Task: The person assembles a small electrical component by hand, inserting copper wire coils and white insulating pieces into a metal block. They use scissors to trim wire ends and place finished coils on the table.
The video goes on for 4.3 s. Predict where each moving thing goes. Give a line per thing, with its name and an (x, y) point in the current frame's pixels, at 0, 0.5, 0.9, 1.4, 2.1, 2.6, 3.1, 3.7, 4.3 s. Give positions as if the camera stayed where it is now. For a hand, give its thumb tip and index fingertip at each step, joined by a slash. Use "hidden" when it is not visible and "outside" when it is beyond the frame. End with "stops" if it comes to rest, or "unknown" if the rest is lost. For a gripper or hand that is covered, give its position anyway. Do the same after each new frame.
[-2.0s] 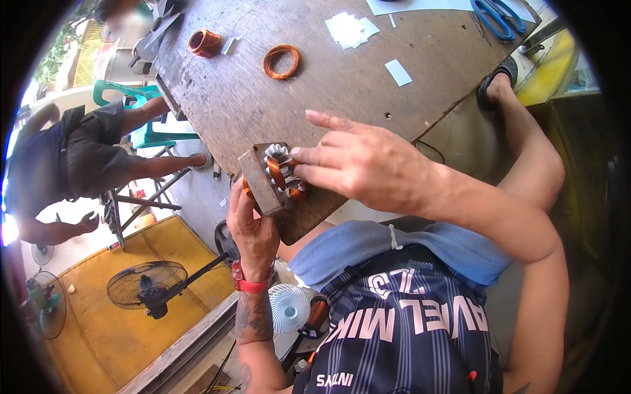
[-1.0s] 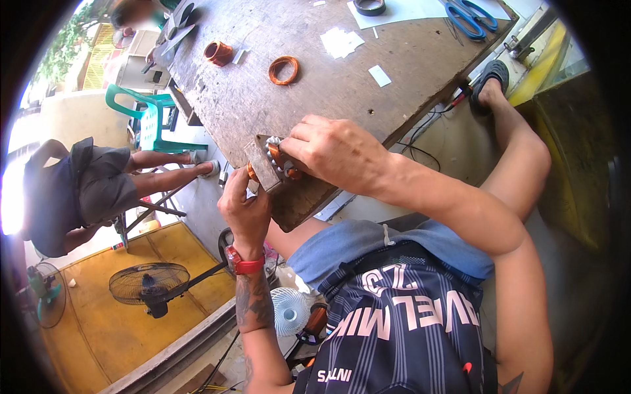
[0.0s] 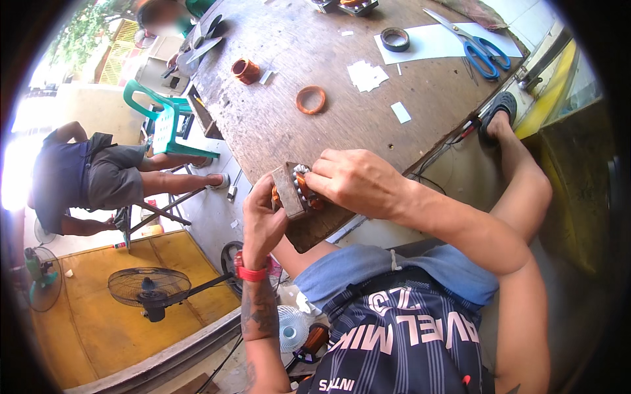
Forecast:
white insulating paper rectangle: (400, 112) (400, 112) (400, 112) (402, 116) (445, 118) (395, 196) (377, 219) (369, 237) (367, 240)
left hand: (298, 197)/(296, 180) (290, 194)/(287, 176) (295, 191)/(295, 173) (379, 247)/(383, 232) (415, 148)/(404, 118) (389, 205)/(384, 183) (372, 227)/(365, 210) (364, 243)/(361, 229) (363, 246)/(355, 234)
right hand: (319, 186)/(314, 178) (321, 183)/(316, 167) (318, 178)/(319, 167) (414, 168)/(407, 129) (450, 121)/(453, 103) (403, 194)/(399, 187) (387, 224)/(384, 210) (380, 241)/(374, 231) (374, 244)/(372, 232)

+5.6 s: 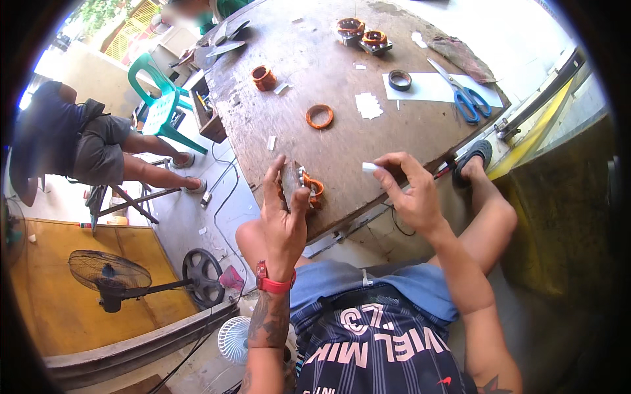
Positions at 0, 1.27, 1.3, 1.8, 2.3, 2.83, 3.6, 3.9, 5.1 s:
white insulating paper rectangle: (371, 167) (333, 175) (334, 174) (349, 159) (364, 143) stops
left hand: (292, 192)/(276, 164) (308, 220)/(293, 200) (309, 220)/(292, 199) (308, 217)/(288, 190) (312, 216)/(297, 193) (309, 216)/(300, 192) (303, 221)/(294, 191) (305, 221)/(294, 190) (289, 204)/(282, 183)
right hand: (379, 173)/(383, 164) (328, 190)/(328, 171) (332, 186)/(332, 169) (320, 197)/(323, 188) (369, 145)/(374, 136) (335, 201)/(326, 191) (329, 209)/(329, 196) (328, 208)/(325, 194) (337, 211)/(324, 192)

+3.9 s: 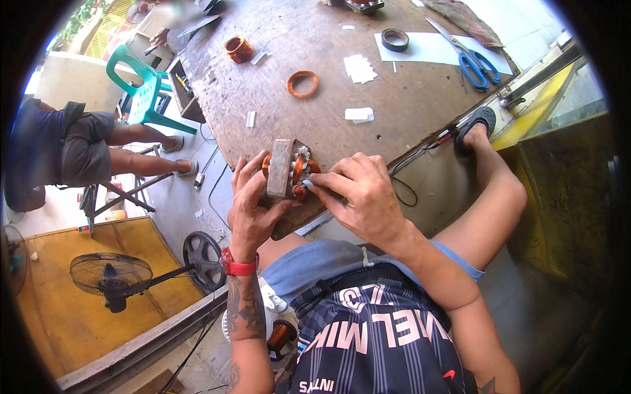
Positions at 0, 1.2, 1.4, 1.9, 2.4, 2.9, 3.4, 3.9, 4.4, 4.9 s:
metal stator block with copper coils: (289, 169) (289, 169) (289, 169) (289, 169) (289, 169) (287, 161) (280, 167) (274, 163) stops
folded white insulating paper strip: (250, 118) (250, 118) (251, 118) (291, 232) (305, 245) (269, 192) (247, 157) (266, 147) (288, 136) (288, 136)
left hand: (296, 205)/(282, 172) (276, 189)/(267, 166) (251, 131)/(239, 119) (275, 231)/(268, 217) (278, 228)/(269, 215) (275, 165)/(282, 145) (244, 163)/(241, 154) (282, 170)/(279, 143) (282, 166)/(272, 132) (281, 165)/(278, 139)
right hand: (320, 192)/(315, 176) (330, 194)/(314, 175) (333, 189)/(321, 171) (311, 244)/(303, 223) (327, 236)/(321, 229) (314, 169)/(320, 155) (304, 168)/(308, 155) (297, 169)/(304, 147) (315, 168)/(314, 154) (313, 169)/(314, 153)

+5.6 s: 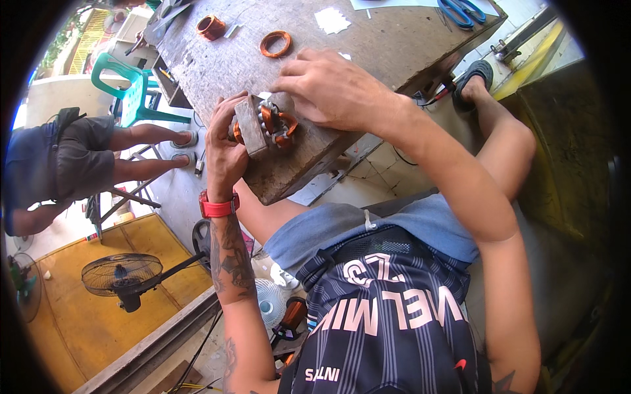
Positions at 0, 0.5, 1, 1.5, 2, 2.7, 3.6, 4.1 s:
right hand: (292, 98)/(278, 86) (298, 111)/(292, 100) (301, 106)/(286, 97) (294, 112)/(287, 102) (295, 106)/(289, 94) (299, 106)/(282, 93) (292, 111)/(283, 100) (289, 116)/(283, 106)

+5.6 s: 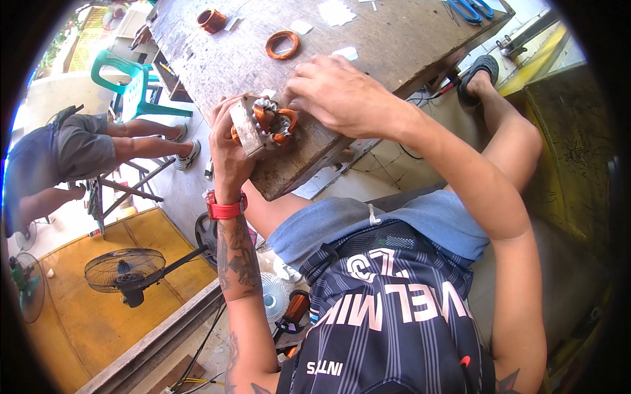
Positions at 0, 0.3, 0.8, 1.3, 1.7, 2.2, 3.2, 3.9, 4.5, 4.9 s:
metal stator block with copper coils: (259, 124) (261, 121) (267, 105) (281, 97) (282, 103) (281, 106) (282, 107) (279, 106) (270, 108) (269, 104)
left hand: (270, 128)/(255, 104) (265, 124)/(248, 107) (228, 112)/(230, 98) (273, 136)/(256, 98) (284, 142)/(269, 99) (285, 150)/(268, 94) (287, 148)/(266, 98) (284, 147)/(262, 98) (275, 148)/(248, 94) (285, 147)/(242, 108)
right hand: (299, 105)/(291, 95) (303, 87)/(295, 78) (282, 124)/(274, 79) (313, 131)/(311, 110) (310, 135)/(304, 114) (321, 135)/(309, 118) (303, 136)/(304, 127) (310, 136)/(303, 124) (312, 149)/(297, 124) (315, 148)/(310, 118)

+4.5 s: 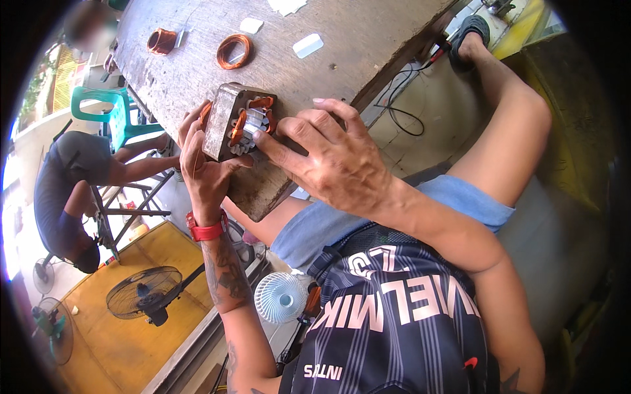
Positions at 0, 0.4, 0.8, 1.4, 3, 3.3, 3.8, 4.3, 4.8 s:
metal stator block with copper coils: (240, 121) (238, 116) (242, 116) (225, 109) (224, 140) (225, 134) (227, 134) (222, 137) (210, 138)
left hand: (255, 161)/(211, 113) (265, 157)/(211, 127) (259, 149)/(218, 140) (271, 114)/(196, 121) (243, 159)/(191, 125) (246, 154)/(192, 121) (252, 153)/(192, 119) (232, 150)/(186, 119) (160, 151)/(199, 114)
right hand: (290, 159)/(268, 137) (292, 160)/(278, 129) (294, 154)/(274, 132) (303, 115)/(267, 71) (251, 90)/(239, 78) (256, 84)/(246, 71) (252, 83)/(244, 71) (239, 64)/(232, 53) (254, 109)/(237, 96)

